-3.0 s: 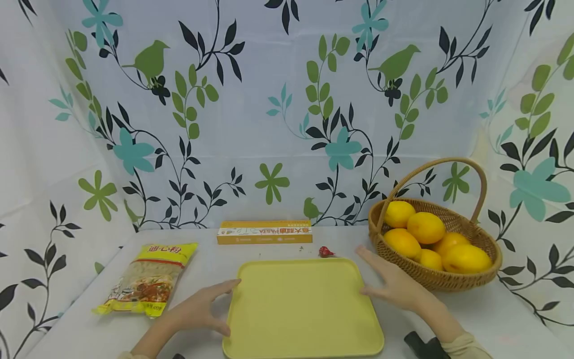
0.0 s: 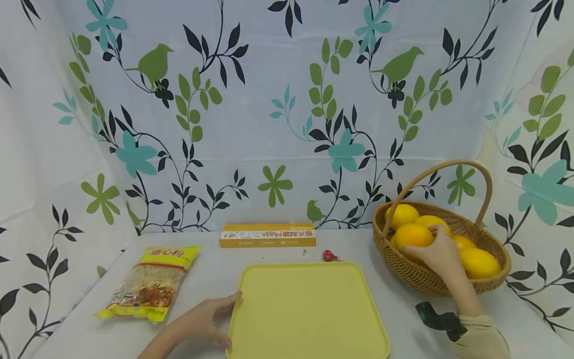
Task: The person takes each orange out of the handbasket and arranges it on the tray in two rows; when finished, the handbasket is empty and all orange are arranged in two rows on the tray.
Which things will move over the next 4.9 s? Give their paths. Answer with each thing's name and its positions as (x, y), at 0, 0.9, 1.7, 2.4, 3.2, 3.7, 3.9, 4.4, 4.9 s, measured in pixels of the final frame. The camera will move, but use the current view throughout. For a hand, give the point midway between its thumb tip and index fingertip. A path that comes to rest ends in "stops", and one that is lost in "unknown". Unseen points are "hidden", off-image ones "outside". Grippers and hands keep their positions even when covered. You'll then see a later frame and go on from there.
orange: (413, 240) (382, 230) (290, 236) (259, 262) (256, 272) stops
right hand: (411, 236) (381, 225) (289, 232) (257, 258) (254, 265) (259, 260) (266, 250) (303, 226) (376, 211)

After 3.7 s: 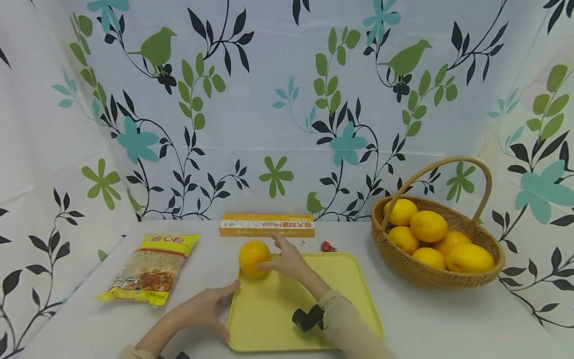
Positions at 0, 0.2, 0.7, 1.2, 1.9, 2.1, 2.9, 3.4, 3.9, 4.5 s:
orange: (429, 226) (429, 226) (429, 226) (429, 226) (429, 226) (429, 226) (426, 226) (427, 224) (432, 216) (439, 205)
right hand: (258, 248) (266, 239) (303, 217) (376, 205) (421, 185) (420, 184) (412, 220) (419, 221) unknown

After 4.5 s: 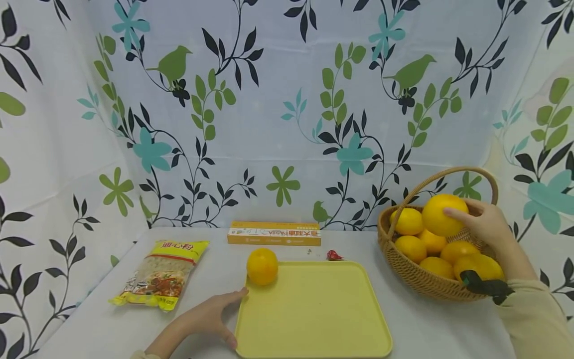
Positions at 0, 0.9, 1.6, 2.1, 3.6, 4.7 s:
orange: (445, 215) (408, 224) (342, 233) (317, 248) (295, 263) (292, 263)
right hand: (444, 206) (406, 214) (340, 224) (312, 239) (291, 252) (299, 239)

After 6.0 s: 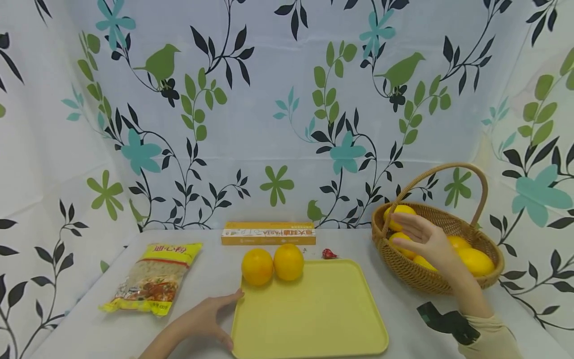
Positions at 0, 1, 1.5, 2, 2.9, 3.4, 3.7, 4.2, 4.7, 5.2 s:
orange: (473, 262) (473, 262) (465, 262) (464, 268) (465, 237) (457, 236) (451, 233) (425, 241) (387, 254) (359, 250)
right hand: (388, 227) (456, 236) (454, 255) (457, 262) (461, 232) (457, 222) (450, 221) (425, 231) (385, 241) (355, 239)

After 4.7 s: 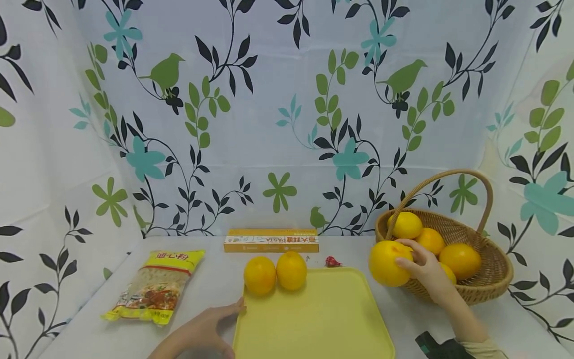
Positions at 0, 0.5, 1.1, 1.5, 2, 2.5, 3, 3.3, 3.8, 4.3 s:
orange: (391, 263) (362, 259) (332, 253) (328, 262) (325, 270) stops
right hand: (390, 249) (359, 246) (328, 242) (323, 252) (322, 259) (321, 265) (323, 262) (327, 256) (342, 249) (385, 237)

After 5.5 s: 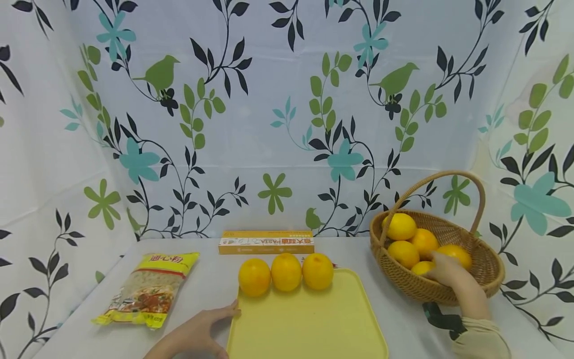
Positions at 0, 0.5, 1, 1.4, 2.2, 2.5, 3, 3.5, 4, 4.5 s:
orange: hidden hidden (422, 265) (422, 255) (422, 236) (399, 237) (360, 259) (350, 272) stops

